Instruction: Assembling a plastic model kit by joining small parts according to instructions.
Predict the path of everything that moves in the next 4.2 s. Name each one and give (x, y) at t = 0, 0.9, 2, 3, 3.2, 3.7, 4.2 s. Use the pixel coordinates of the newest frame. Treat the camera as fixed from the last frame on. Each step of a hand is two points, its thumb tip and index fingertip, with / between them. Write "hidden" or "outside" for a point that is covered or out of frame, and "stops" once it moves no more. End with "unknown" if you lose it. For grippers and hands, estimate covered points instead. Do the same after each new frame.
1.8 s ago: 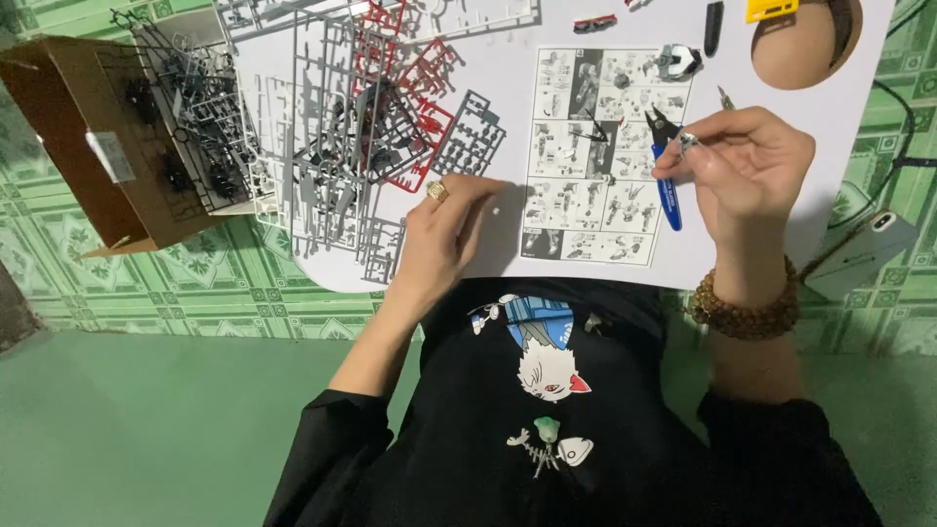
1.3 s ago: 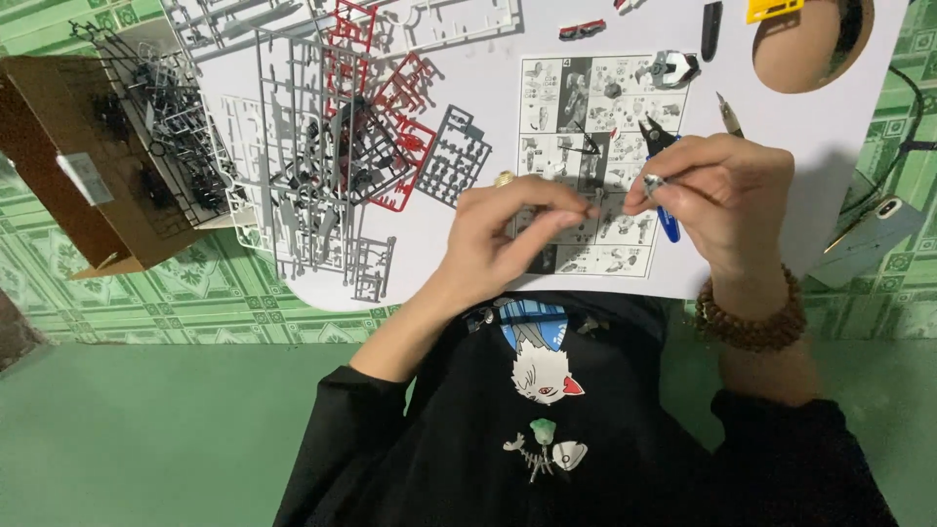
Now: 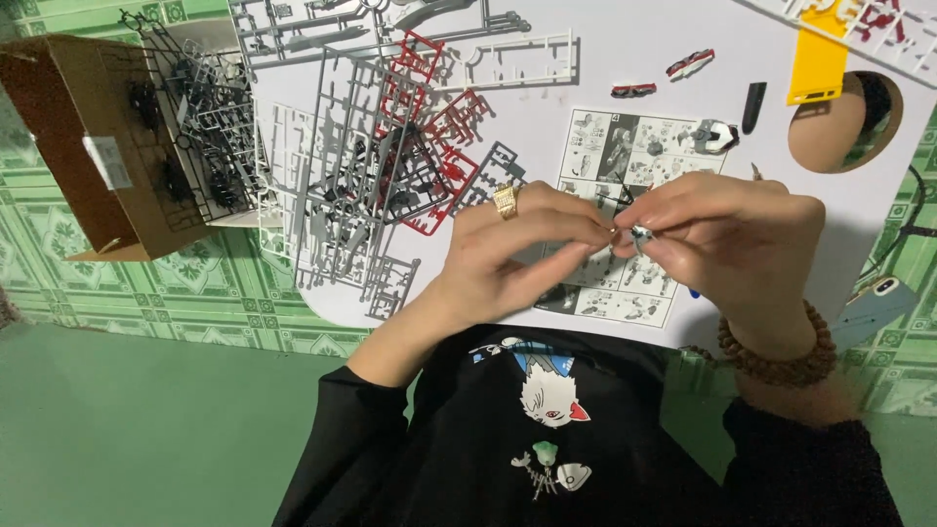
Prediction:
left hand: (591, 251)/(606, 240) (617, 249)/(625, 232) (612, 248)/(616, 229) (609, 241)/(612, 227) (613, 247)/(615, 226) (613, 244)/(614, 227) (603, 236)/(609, 224)

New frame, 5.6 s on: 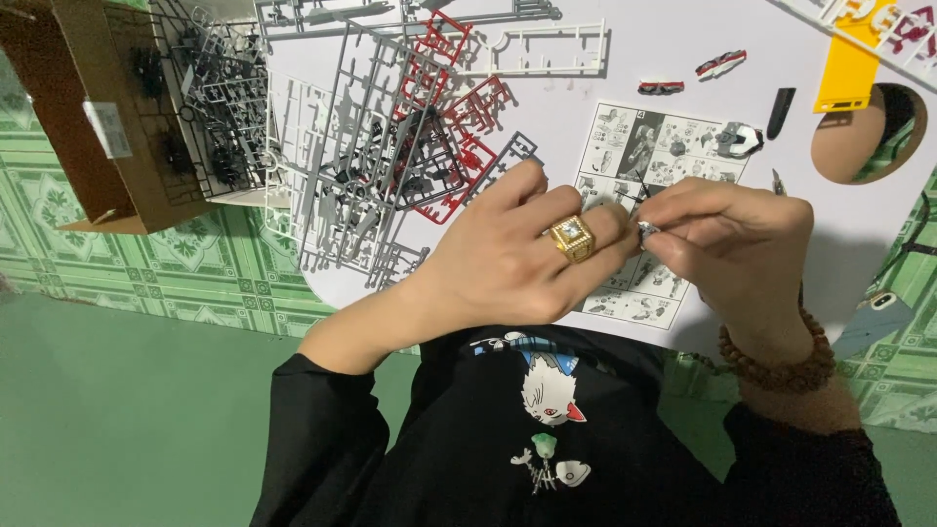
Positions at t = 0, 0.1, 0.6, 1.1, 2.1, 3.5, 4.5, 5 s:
small grey and white model subassembly: (646, 231) (644, 231) (647, 237) (657, 248) (657, 254) (643, 246) (657, 242) (653, 259)
left hand: (612, 225)/(630, 229) (613, 231)/(626, 235) (616, 226)/(630, 231) (634, 245)/(641, 235) (640, 266)/(638, 250) (623, 257)/(634, 253) (630, 247)/(648, 238) (630, 278)/(640, 259)
right hand: (649, 232)/(649, 215) (648, 231)/(649, 218) (650, 238)/(651, 221) (661, 254)/(664, 230) (657, 257)/(658, 239) (643, 245)/(650, 237) (658, 242)/(652, 224) (651, 260)/(651, 239)

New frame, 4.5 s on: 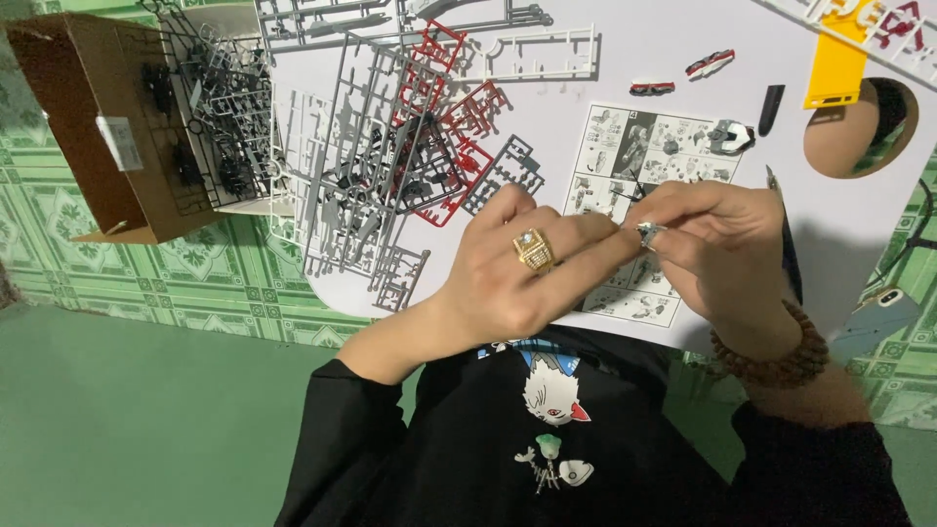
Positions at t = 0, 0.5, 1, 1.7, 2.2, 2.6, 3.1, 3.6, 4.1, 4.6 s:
small grey and white model subassembly: (647, 234) (643, 251) (641, 248) (647, 249) (646, 256) (644, 266) (650, 275) (641, 271) (639, 274) (640, 266)
left hand: (618, 238)/(634, 228) (619, 269)/(628, 250) (613, 248)/(628, 243) (626, 264)/(629, 246) (624, 274)/(629, 256) (623, 278)/(627, 264) (626, 287)/(631, 273) (624, 282)/(629, 265) (619, 284)/(626, 263) (624, 277)/(627, 263)
right hand: (651, 236)/(644, 219) (644, 253)/(643, 232) (639, 252)/(637, 233) (647, 240)/(645, 223) (660, 253)/(659, 233) (656, 269)/(664, 240) (663, 274)/(665, 270) (659, 273)/(657, 263) (658, 270)/(656, 266) (654, 253)/(647, 256)

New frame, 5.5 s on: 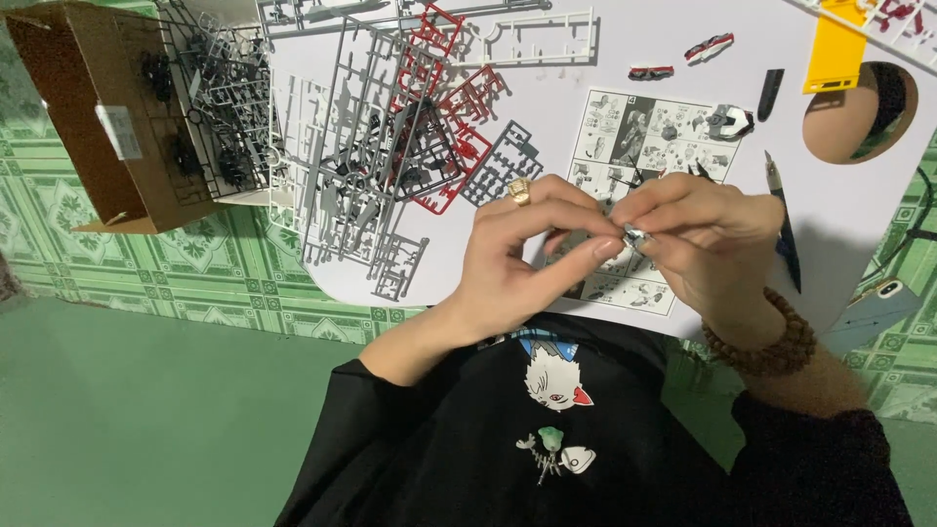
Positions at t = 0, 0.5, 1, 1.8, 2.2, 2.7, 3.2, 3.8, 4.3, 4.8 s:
small grey and white model subassembly: (634, 237) (634, 237) (634, 236) (614, 228) (524, 215) (515, 224) (567, 247) (610, 271) (623, 280) (626, 267)
small white armor piece: hidden hidden hidden hidden hidden (664, 241) (691, 252) (655, 277) (647, 276) (638, 264)
left hand: (615, 246)/(617, 234) (614, 263)/(627, 238) (619, 250)/(631, 216) (599, 241)/(603, 221) (515, 219)/(514, 201) (506, 222)/(508, 210) (557, 247)/(559, 236) (598, 273)/(603, 260) (605, 284)/(618, 268) (610, 277)/(621, 256)
right hand: (634, 239)/(640, 224) (620, 245)/(626, 225) (636, 242)/(637, 217) (623, 224)/(626, 200) (662, 236)/(661, 215) (667, 238)/(667, 235) (688, 251)/(689, 243) (659, 264)/(653, 272) (646, 272)/(648, 261) (646, 259)/(645, 258)

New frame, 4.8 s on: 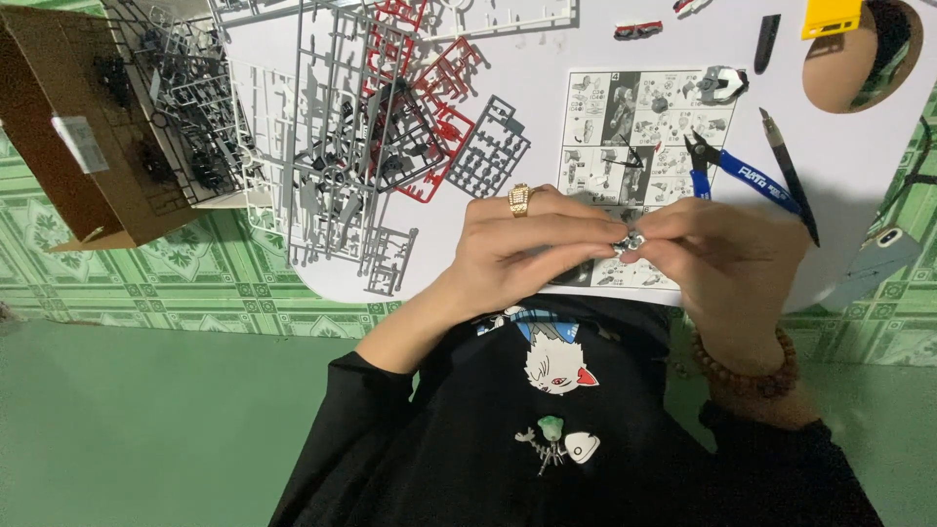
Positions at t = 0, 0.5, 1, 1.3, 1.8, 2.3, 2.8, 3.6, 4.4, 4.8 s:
small grey and white model subassembly: (624, 246) (634, 239) (630, 242) (626, 237) (615, 236) (616, 244) (613, 247) (611, 244) (630, 269) (629, 259)
small white armor piece: (635, 240) (637, 241) (633, 245) (628, 240) (618, 238) (617, 247) (616, 248) (614, 245) (634, 267) (634, 259)
left hand: (608, 258)/(618, 235) (607, 259)/(619, 233) (598, 261)/(618, 234) (598, 261)/(614, 233) (590, 251)/(600, 230) (591, 264)/(601, 234) (583, 264)/(597, 235) (583, 269)/(594, 233) (599, 288)/(613, 262) (598, 274)/(608, 259)
right hand: (644, 234)/(642, 233) (645, 243)/(653, 222) (641, 246)/(654, 236) (638, 236)/(653, 231) (635, 231)/(641, 225) (627, 239)/(638, 237) (624, 246)/(627, 236) (624, 245)/(631, 231) (637, 260)/(656, 246) (638, 262)/(640, 240)

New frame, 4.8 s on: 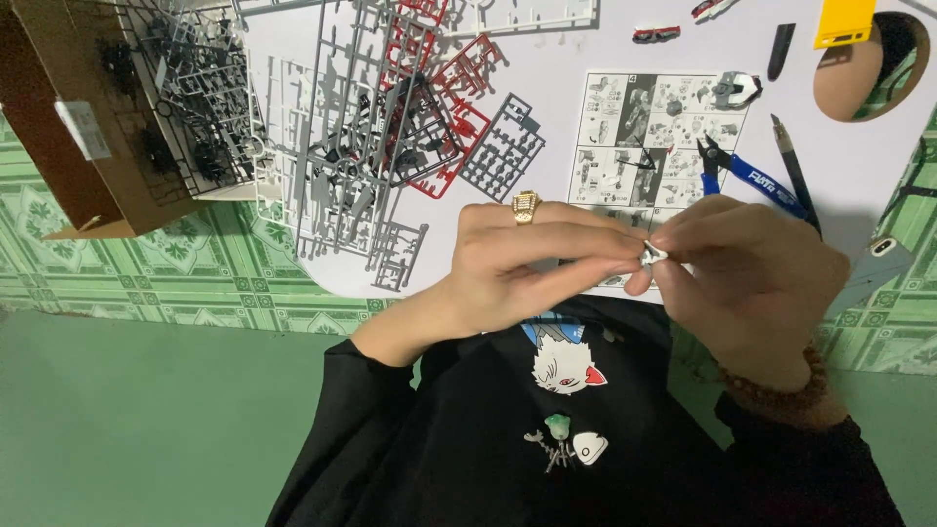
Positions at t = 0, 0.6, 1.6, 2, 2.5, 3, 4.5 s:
small grey and white model subassembly: (651, 255) (649, 259) (638, 268) (643, 278) (644, 273) (651, 263) (662, 252)
small white armor piece: (656, 255) (652, 263) (643, 270) (646, 280) (648, 275) (657, 264) (669, 252)
left hand: (622, 268)/(633, 253) (617, 274)/(634, 261) (614, 286)/(628, 256) (609, 289)/(633, 266) (608, 289)/(632, 264) (620, 273)/(633, 249) (629, 268)/(641, 241)
right hand: (657, 259)/(661, 237) (643, 262)/(657, 255) (648, 266)/(660, 254) (648, 290)/(663, 263) (653, 294)/(661, 259) (662, 265)/(672, 246) (666, 256)/(674, 226)

